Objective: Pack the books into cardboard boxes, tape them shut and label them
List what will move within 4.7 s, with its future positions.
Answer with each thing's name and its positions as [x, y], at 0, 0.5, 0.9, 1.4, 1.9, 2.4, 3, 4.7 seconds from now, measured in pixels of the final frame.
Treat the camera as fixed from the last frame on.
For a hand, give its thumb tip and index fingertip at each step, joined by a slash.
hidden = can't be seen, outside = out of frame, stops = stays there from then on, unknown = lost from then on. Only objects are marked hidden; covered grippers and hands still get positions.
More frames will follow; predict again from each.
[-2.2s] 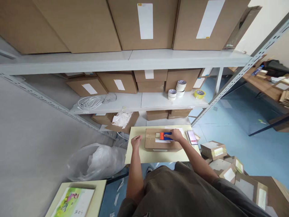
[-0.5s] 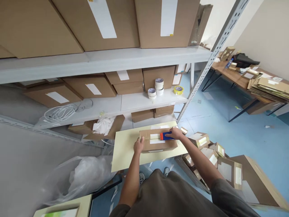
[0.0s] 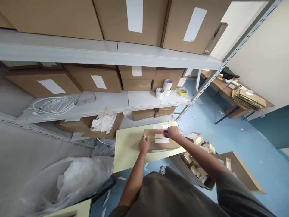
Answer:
brown cardboard box: [161, 140] [157, 136] [162, 139] [154, 141] [152, 141] stops
blue and orange tape dispenser: [167, 133] [172, 130] [177, 128] [168, 130] [170, 123] [177, 116] [178, 113] [187, 116]
empty white tape core: hidden hidden hidden hidden [164, 130] [170, 122] [171, 120] [161, 88]
left hand: [148, 137]/[146, 139] [142, 137]/[140, 139] [147, 135]/[146, 137] [143, 136]/[137, 134] [165, 126]/[164, 130] [169, 120]/[166, 123] [168, 118]/[168, 119] [161, 82]/[158, 85]
right hand: [165, 134]/[168, 131] [184, 131]/[186, 130] [179, 129]/[183, 133] [171, 133]/[170, 136] [169, 129]/[169, 126] [176, 120]/[175, 120] [180, 117]/[177, 115] [188, 119]/[184, 117]

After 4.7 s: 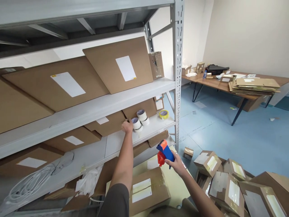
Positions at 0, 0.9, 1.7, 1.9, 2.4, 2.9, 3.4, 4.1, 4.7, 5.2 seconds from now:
blue and orange tape dispenser: [165, 153] [188, 148] [171, 142] [173, 142] [164, 144] [158, 158] [163, 157] [159, 158] [158, 161] [157, 165]
yellow tape roll: [164, 115] [160, 115] [156, 127] [157, 128] [152, 161] [149, 172] [153, 167] [150, 166] [151, 171] [153, 176]
left hand: [133, 118]/[133, 121] [161, 119]/[162, 118] [155, 130]/[156, 129] [156, 132]/[158, 131] [149, 163]/[152, 159] [144, 167]/[149, 164] [146, 160]/[150, 153] [143, 171]/[145, 164] [144, 175]/[146, 167] [143, 179]/[148, 173]
right hand: [164, 159]/[164, 153] [185, 156]/[187, 147] [169, 149]/[170, 140] [171, 150]/[172, 141] [163, 155]/[163, 141] [158, 174]/[155, 156] [160, 169]/[160, 156] [158, 169]/[157, 157] [161, 174]/[156, 160] [163, 178]/[157, 164]

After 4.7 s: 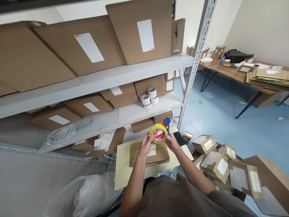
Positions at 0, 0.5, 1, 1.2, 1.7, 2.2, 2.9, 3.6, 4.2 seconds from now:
blue and orange tape dispenser: [164, 128] [164, 130] [164, 133] [164, 133] [170, 125] [169, 126] [171, 128] [166, 133] [164, 140]
yellow tape roll: [158, 134] [159, 138] [159, 140] [160, 140] [167, 130] [167, 131] [168, 132] [163, 140] [159, 137]
left hand: [153, 135]/[154, 131] [152, 138]/[155, 136] [154, 140]/[154, 139] [155, 140]/[155, 137] [163, 131]/[162, 129] [164, 132]/[163, 130] [164, 132]/[164, 131] [157, 139]/[158, 135] [157, 132]/[157, 134]
right hand: [166, 136]/[162, 128] [168, 139]/[163, 130] [166, 141]/[161, 132] [165, 141]/[162, 131] [185, 131]/[185, 131] [180, 136]/[183, 133] [176, 128]/[172, 127] [168, 140]/[163, 134] [165, 147]/[166, 141]

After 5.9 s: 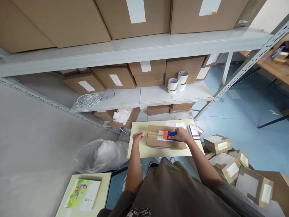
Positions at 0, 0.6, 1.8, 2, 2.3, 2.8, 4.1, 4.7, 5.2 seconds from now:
brown cardboard box: [166, 137] [167, 138] [152, 135] [142, 136] [133, 140] [160, 141] [138, 138] [154, 139] [154, 137]
blue and orange tape dispenser: [170, 136] [169, 136] [172, 135] [148, 132] [135, 132] [163, 135] [141, 132] [172, 136] [180, 139]
left hand: [145, 131]/[143, 133] [148, 132]/[147, 133] [137, 131]/[138, 134] [128, 131]/[128, 132] [126, 130]/[129, 129] [149, 131]/[150, 131] [128, 129]/[128, 129] [142, 132]/[143, 132] [142, 131]/[142, 132]
right hand: [169, 137]/[176, 136] [169, 138]/[175, 136] [168, 136]/[176, 138] [144, 135]/[152, 135] [128, 135]/[136, 130] [159, 138]/[167, 135] [136, 135]/[142, 133] [170, 138]/[175, 136] [180, 140]/[183, 139]

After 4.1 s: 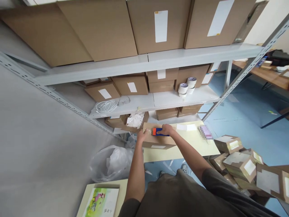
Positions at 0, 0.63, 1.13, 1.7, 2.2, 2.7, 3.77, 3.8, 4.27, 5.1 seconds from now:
brown cardboard box: [159, 136] [173, 137] [172, 136] [172, 135] [170, 131] [167, 132] stops
blue and orange tape dispenser: [158, 131] [188, 134] [194, 138] [197, 142] stops
white paper label: [182, 127] [182, 127] [182, 127] [182, 127] [182, 127] [182, 127] [179, 124] [179, 124] [182, 123] [192, 122]
left hand: [147, 129]/[145, 130] [160, 132]/[159, 133] [159, 132]/[158, 133] [158, 132]/[157, 134] [157, 134]/[153, 130] [155, 141]/[153, 141] [163, 134]/[161, 132] [163, 134]/[162, 131] [173, 127]/[173, 125] [188, 126]/[189, 121]
right hand: [157, 133]/[162, 131] [188, 134]/[193, 132] [197, 137]/[199, 136] [195, 136]/[194, 139] unknown

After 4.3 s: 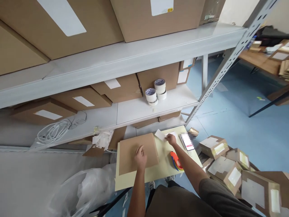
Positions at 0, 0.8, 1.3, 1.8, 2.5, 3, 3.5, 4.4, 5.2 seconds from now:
white paper label: [160, 135] [170, 134] [165, 134] [168, 138] [174, 139] [175, 139] [176, 141] [154, 144] [161, 159]
white paper label: [174, 135] [174, 135] [173, 140] [172, 141] [182, 137] [184, 136] [184, 137] [175, 147] [175, 147]
left hand: [143, 150]/[144, 145] [165, 141]/[167, 133] [170, 139]/[169, 139] [170, 137]/[168, 140] [171, 139]/[171, 134] [174, 139]/[172, 139] [174, 134]/[173, 134] [157, 149]/[157, 145] [163, 157]/[163, 153]
right hand: [166, 138]/[166, 139] [175, 139]/[175, 139] [178, 137]/[176, 137] [170, 144]/[171, 135] [182, 138]/[183, 131] [182, 137]/[182, 138] [181, 140]/[180, 137] [165, 153]/[164, 153] [164, 157]/[162, 158]

